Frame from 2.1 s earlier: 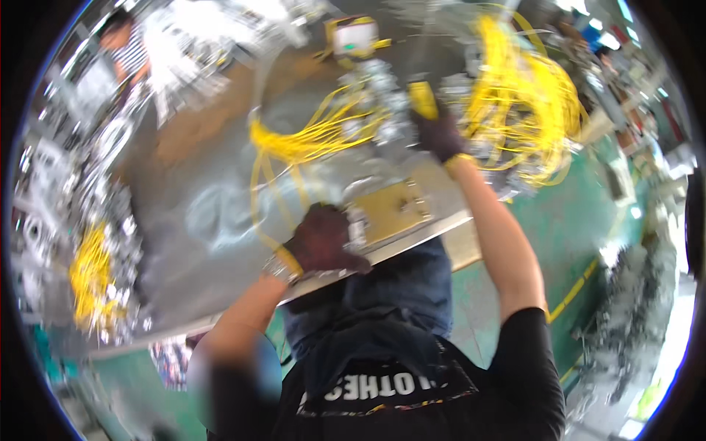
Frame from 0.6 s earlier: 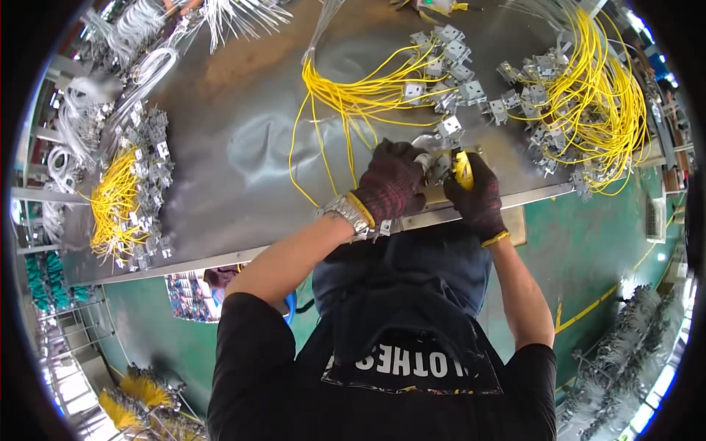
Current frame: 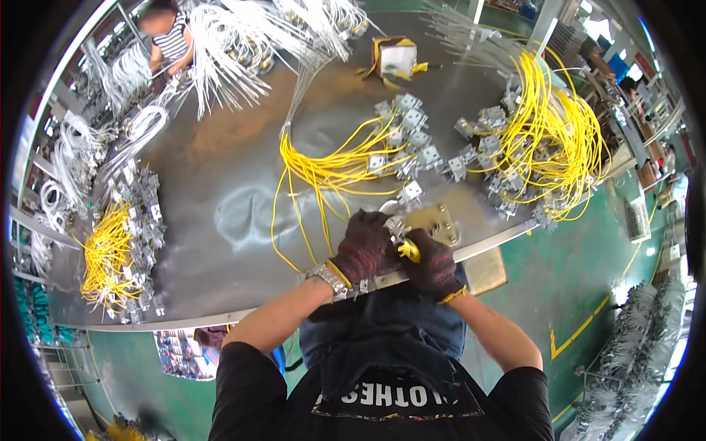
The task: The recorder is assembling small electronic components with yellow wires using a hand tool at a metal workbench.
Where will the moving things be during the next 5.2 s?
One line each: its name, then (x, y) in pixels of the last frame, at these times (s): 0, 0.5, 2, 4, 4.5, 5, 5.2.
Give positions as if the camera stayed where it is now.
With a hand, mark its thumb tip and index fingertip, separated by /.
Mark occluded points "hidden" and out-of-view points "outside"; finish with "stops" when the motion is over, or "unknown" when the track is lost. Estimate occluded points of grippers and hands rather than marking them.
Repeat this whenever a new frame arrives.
yellow-handled pliers: (408, 249) (441, 232) (424, 281) (396, 275) (405, 278) (407, 270) (407, 264)
metal component with yellow wire: (395, 228) (413, 229) (389, 228) (369, 214) (378, 219) stops
left hand: (399, 259)/(396, 234) (416, 255)/(408, 222) (400, 240)/(400, 220) (378, 229)/(378, 202) (387, 235)/(389, 219) (383, 233)/(392, 208) (384, 230)/(389, 205)
right hand: (402, 255)/(409, 238) (450, 250)/(444, 226) (434, 285)/(418, 275) (400, 264)/(381, 279) (411, 263)/(392, 280) (406, 278)/(399, 274) (405, 280)/(411, 266)

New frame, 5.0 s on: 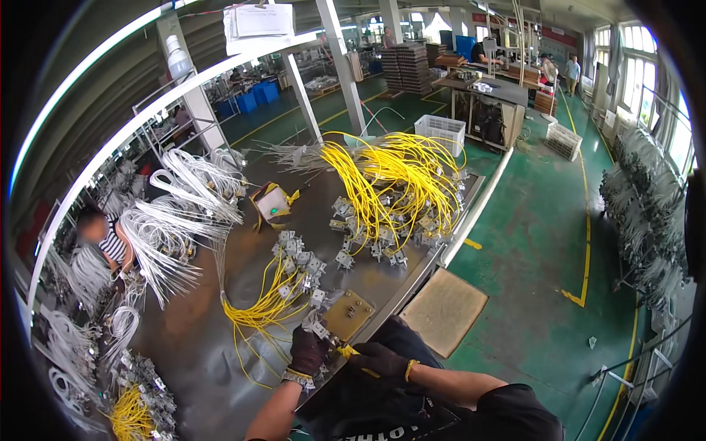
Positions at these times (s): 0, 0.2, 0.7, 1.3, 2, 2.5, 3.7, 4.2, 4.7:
yellow-handled pliers: (351, 353) (349, 348) (351, 344) (353, 335) (504, 270) (621, 255) hidden (455, 386) (453, 373)
left hand: (326, 337)/(320, 317) (326, 335)/(318, 316) (332, 339)/(321, 329) (341, 341)/(328, 339) (333, 350)/(324, 341) (335, 349)/(322, 339) (341, 352)/(327, 334) stops
right hand: (350, 358)/(350, 359) (353, 360)/(355, 348) (365, 346)/(360, 338) (353, 346)/(351, 332) (505, 271)/(501, 269) (614, 261)/(622, 257) (448, 397)/(453, 398) (452, 394)/(456, 395) (451, 387)/(455, 385)

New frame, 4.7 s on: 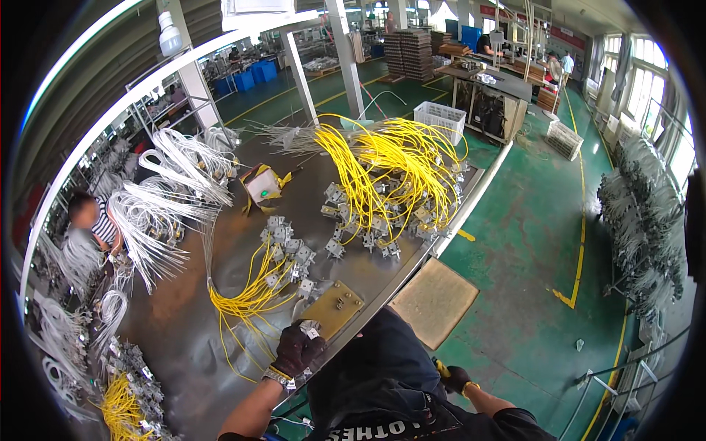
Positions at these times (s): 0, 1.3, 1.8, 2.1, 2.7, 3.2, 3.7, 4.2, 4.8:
yellow-handled pliers: (441, 368) (298, 290) (296, 311) (301, 296) (316, 297) (323, 307) (315, 321) (312, 322) (310, 329)
metal component with yellow wire: (310, 329) hidden hidden (295, 378) stops
metal component with yellow wire: (306, 289) hidden hidden hidden (298, 311) (304, 319) (296, 321) (294, 316) (292, 322)
left hand: (326, 340)/(319, 328) (290, 409)/(290, 398) (315, 371)/(300, 360) (307, 319)/(297, 301) (315, 322)/(303, 302) (325, 339)/(309, 313) (324, 343)/(311, 330) (319, 339)/(313, 326) (321, 335)/(312, 315)
right hand: (438, 382)/(442, 380) (300, 284)/(292, 278) (304, 299)/(293, 293) (309, 299)/(302, 289) (315, 308)/(315, 290) (322, 321)/(318, 304) (319, 331)/(312, 312) (317, 330)/(313, 315) (321, 338)/(310, 319)

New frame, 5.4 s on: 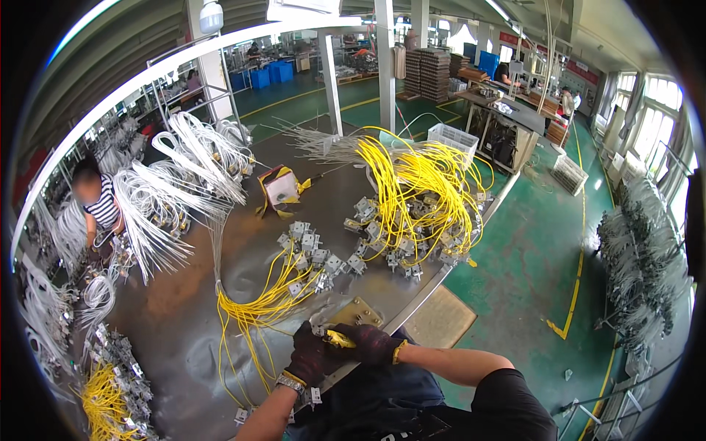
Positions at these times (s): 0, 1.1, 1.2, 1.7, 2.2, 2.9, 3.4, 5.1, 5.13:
yellow-handled pliers: (339, 338) (353, 335) (356, 338) (358, 334) (365, 337) (379, 360) (366, 340) (338, 343) (337, 343)
metal component with yellow wire: (321, 331) (339, 328) (341, 330) (343, 328) (344, 335) (330, 331) (334, 330) hidden hidden
left hand: (341, 346)/(332, 329) (355, 344)/(343, 325) (356, 345)/(344, 326) (357, 346)/(342, 328) (349, 349)/(341, 328) (342, 341)/(325, 314) (340, 344)/(323, 329) (342, 356)/(329, 329) (344, 355)/(330, 328)
right hand: (337, 354)/(330, 331) (366, 341)/(354, 327) (367, 342)/(356, 330) (366, 339)/(357, 325) (372, 355)/(365, 333) (383, 355)/(370, 361) (378, 345)/(373, 335) (336, 348)/(336, 332) (335, 350)/(334, 334)

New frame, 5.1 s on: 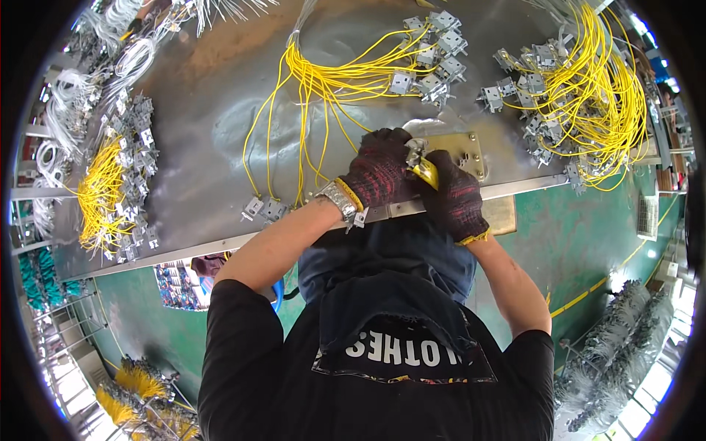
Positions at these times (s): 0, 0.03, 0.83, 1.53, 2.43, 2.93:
yellow-handled pliers: (426, 172) (426, 171) (463, 184) (467, 162) (447, 136) (443, 139)
metal component with yellow wire: (415, 152) (415, 153) (433, 160) (404, 178) (308, 205) (308, 205)
metal component with yellow wire: (434, 89) (434, 89) (434, 89) (434, 89) (420, 132) (420, 133)
left hand: (414, 188)/(418, 147) (418, 188)/(419, 148) (435, 188)/(433, 155) (421, 209)/(408, 184) (417, 186)/(394, 159) (420, 187)/(396, 158)
right hand: (420, 176)/(431, 158) (418, 178)/(428, 159) (473, 199)/(469, 173) (457, 179)/(461, 161) (425, 148)/(429, 136) (416, 150)/(427, 134)

